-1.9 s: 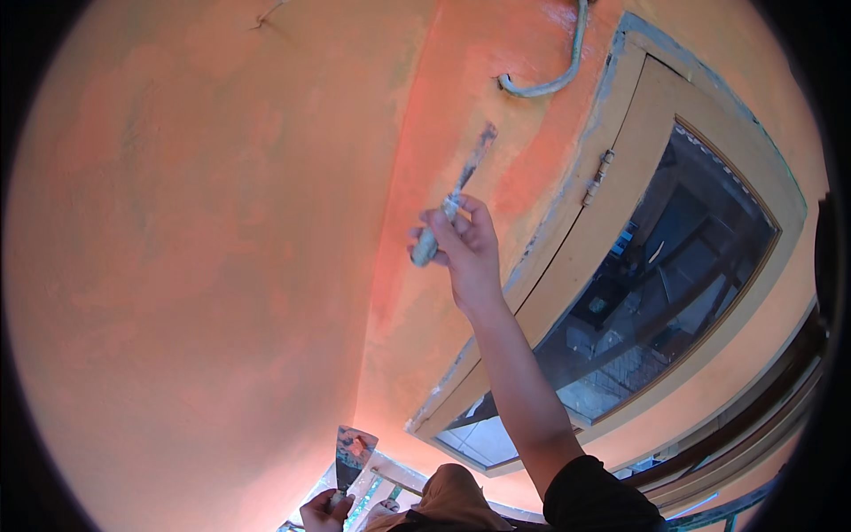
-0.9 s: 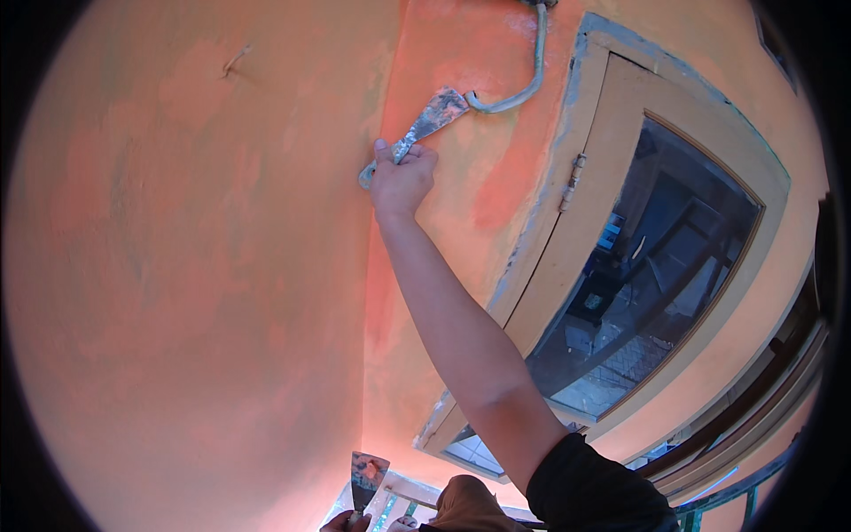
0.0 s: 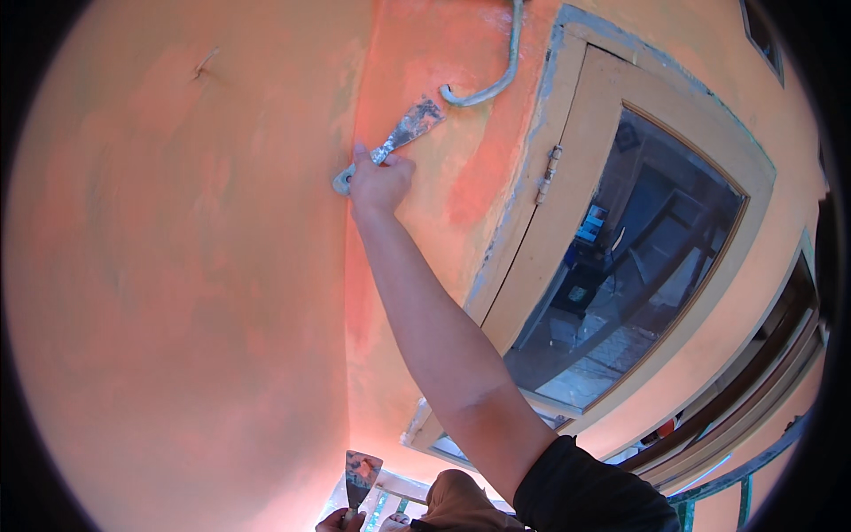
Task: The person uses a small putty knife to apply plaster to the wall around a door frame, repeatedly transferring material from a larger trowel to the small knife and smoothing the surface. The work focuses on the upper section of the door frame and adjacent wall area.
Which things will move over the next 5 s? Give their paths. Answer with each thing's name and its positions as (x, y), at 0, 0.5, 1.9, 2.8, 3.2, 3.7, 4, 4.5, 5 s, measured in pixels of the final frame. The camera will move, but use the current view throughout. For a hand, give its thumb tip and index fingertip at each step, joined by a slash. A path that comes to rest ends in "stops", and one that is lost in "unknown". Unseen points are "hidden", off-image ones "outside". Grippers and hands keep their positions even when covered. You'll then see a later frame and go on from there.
small putty knife: (386, 149) (388, 151) (393, 164) (400, 180) (409, 167) (373, 119) (424, 162) (473, 82) (482, 47)
wide putty trowel: (356, 492) (354, 495) (346, 500) (344, 504) (349, 497) (347, 498) (350, 494) (352, 495) (373, 480)
left hand: (353, 512)/(356, 511) (351, 516)/(351, 514) (344, 521)/(343, 518) (342, 522)/(345, 521) (346, 517)/(347, 516) (344, 517)/(345, 515) (345, 513)/(347, 511) (351, 514)/(352, 512) (369, 502)/(370, 501)
right hand: (360, 148)/(382, 157) (360, 159)/(387, 163) (366, 169)/(391, 174) (374, 178)/(384, 192) (380, 172)/(402, 182) (349, 124)/(356, 136) (409, 181)/(433, 171) (490, 106)/(500, 84) (515, 52)/(514, 54)

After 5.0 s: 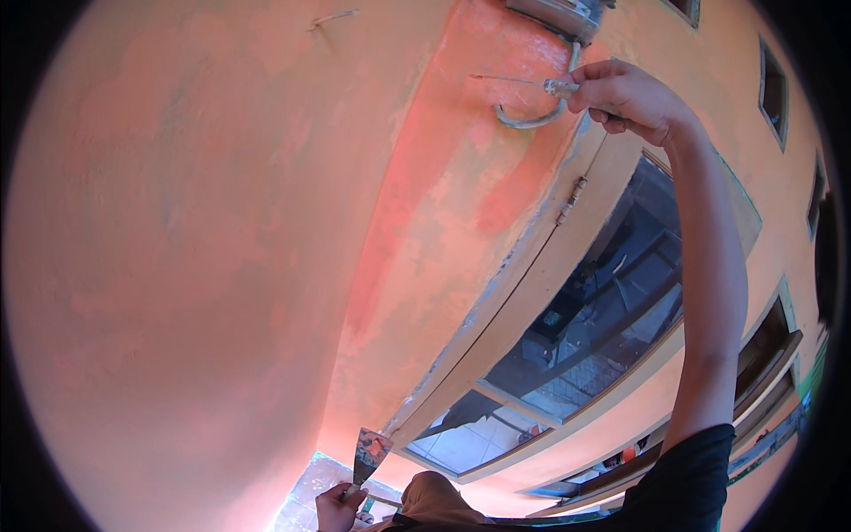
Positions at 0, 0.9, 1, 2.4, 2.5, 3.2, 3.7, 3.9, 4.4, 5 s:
small putty knife: (551, 86) (461, 392) (461, 392) (451, 64) (442, 65) (442, 85) (437, 85) (437, 71) (576, 81) (586, 177)
wide putty trowel: (364, 467) (389, 461) (389, 458) (369, 471) (370, 470) (371, 464) (375, 461) (377, 459) (374, 444) (386, 394)
left hand: (360, 489)/(359, 488) (365, 499)/(366, 487) (365, 498)/(366, 486) (363, 495)/(367, 503) (362, 494)/(367, 500) (362, 489)/(368, 492) (364, 486)/(371, 491) (368, 485)/(373, 490) (366, 469)/(370, 472) (397, 429)/(388, 438)
right hand: (576, 98)/(572, 98) (486, 394)/(464, 377) (482, 396)/(461, 380) (417, 47)/(405, 37) (415, 50)/(401, 38) (411, 76)/(389, 55) (407, 78)/(389, 58) (409, 63)/(393, 43) (634, 51)/(629, 48) (622, 187)/(630, 191)

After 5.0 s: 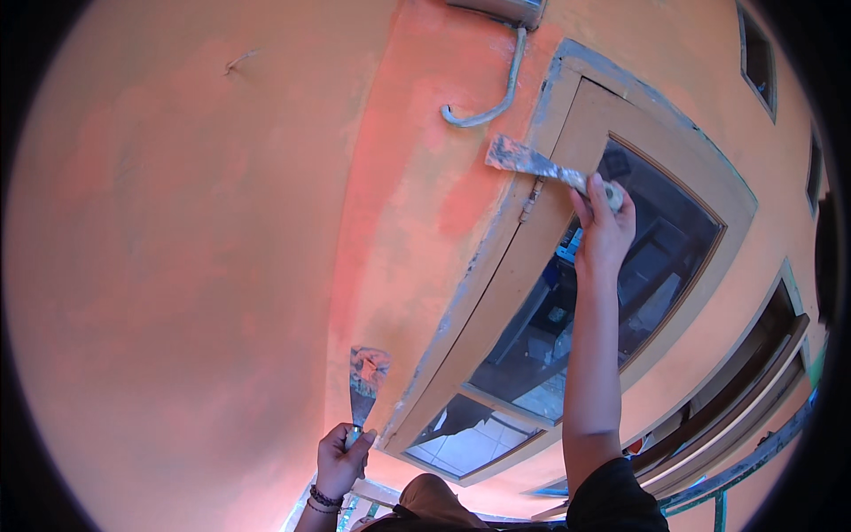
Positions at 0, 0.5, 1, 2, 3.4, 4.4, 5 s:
small putty knife: (556, 172) (532, 128) (521, 112) (543, 124) (536, 144) (527, 155) (515, 159)
wide putty trowel: (362, 400) (357, 422) (362, 425) (359, 434) (352, 441) (340, 453) (336, 457)
left hand: (372, 435)/(364, 442) (367, 451)/(361, 460) (370, 452)/(361, 465) (365, 461)/(359, 472) (360, 468)/(358, 477) (349, 478)/(346, 488) (347, 483)/(343, 492)
right hand: (595, 179)/(608, 183) (569, 127)/(587, 128) (556, 105)/(575, 103) (574, 122)/(594, 124) (562, 143)/(596, 152) (557, 161)/(586, 174) (539, 168)/(566, 182)

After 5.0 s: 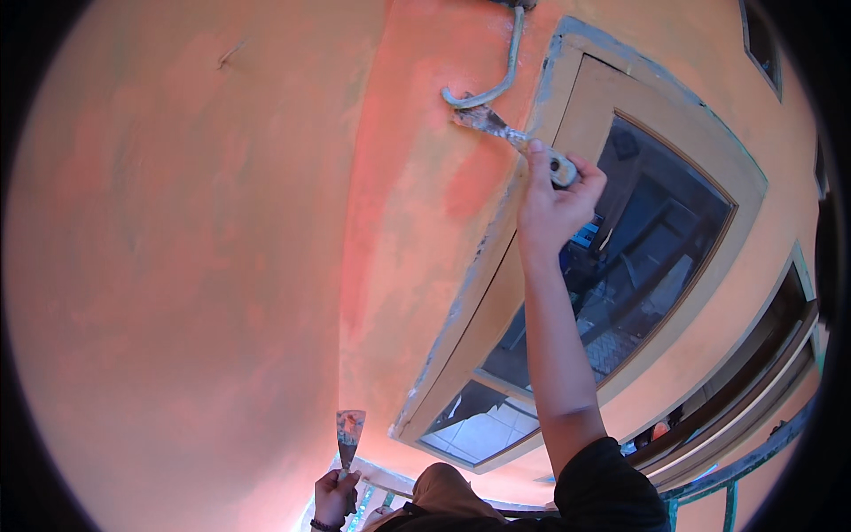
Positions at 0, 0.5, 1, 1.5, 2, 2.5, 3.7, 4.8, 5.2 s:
small putty knife: (513, 138) (508, 140) (549, 89) (450, 21) (457, 22) (540, 9) (427, 361) (459, 402) (485, 375)
wide putty trowel: (347, 450) (348, 448) (345, 453) (343, 451) (340, 451) (347, 458) (367, 411) (387, 463) (370, 457)
left hand: (358, 475)/(354, 484) (356, 471)/(351, 485) (354, 474)/(351, 487) (354, 473)/(353, 485) (348, 472)/(347, 484) (358, 478)/(358, 487) (369, 447)/(361, 444) (365, 504)/(363, 490) (358, 499)/(353, 488)
right hand: (539, 146)/(568, 159) (529, 156)/(559, 169) (588, 52)/(608, 50) outside outside outside (457, 361)/(430, 377) (463, 403)/(467, 383) (494, 372)/(497, 369)

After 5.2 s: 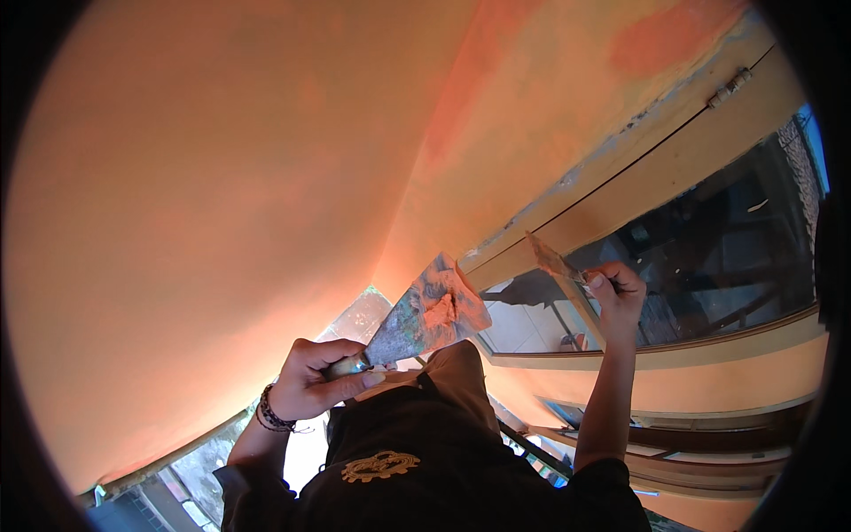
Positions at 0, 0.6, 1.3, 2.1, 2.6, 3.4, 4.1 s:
small putty knife: (574, 274) (567, 310) (569, 303) (562, 327) (542, 295) (534, 339) (530, 303)
wide putty trowel: (408, 329) (417, 294) (432, 321) (433, 367) (433, 337) (430, 340) (430, 331)
left hand: (374, 381)/(373, 363) (397, 348)/(387, 334) (404, 376)/(397, 360) (390, 414)/(394, 388) (397, 394)/(397, 378) (391, 397)/(394, 379) (394, 383)/(395, 371)
right hand: (586, 277)/(589, 274) (586, 342)/(568, 331) (588, 321)/(572, 302) (563, 347)/(576, 317) (567, 309)/(530, 310) (540, 351)/(542, 332) (552, 306)/(516, 322)

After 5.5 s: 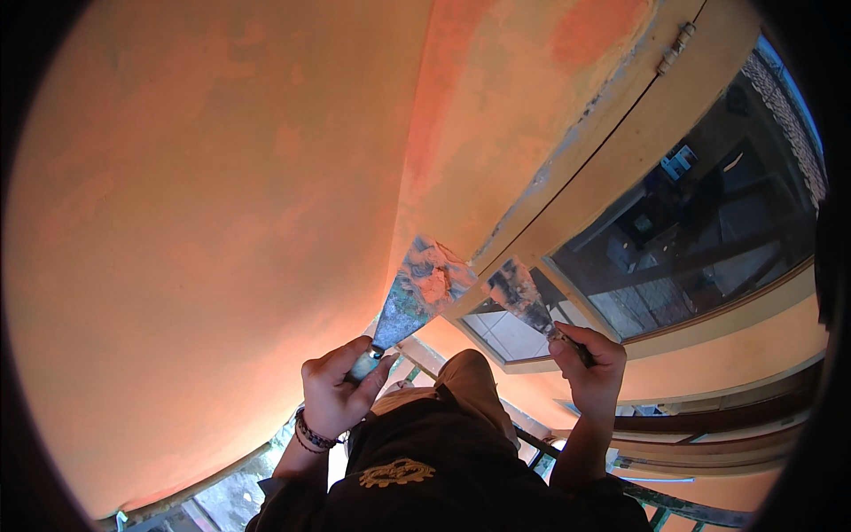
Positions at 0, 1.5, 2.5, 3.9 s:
small putty knife: (545, 325) (598, 193) outside outside
wide putty trowel: (406, 309) (398, 315) (410, 343) (394, 320)
left hand: (386, 364)/(373, 346) (385, 356)/(367, 353) (395, 374)/(386, 363) (379, 357)/(371, 353)
right hand: (551, 350)/(557, 330) (610, 221)/(598, 190) (640, 41)/(625, 2) (624, 36)/outside

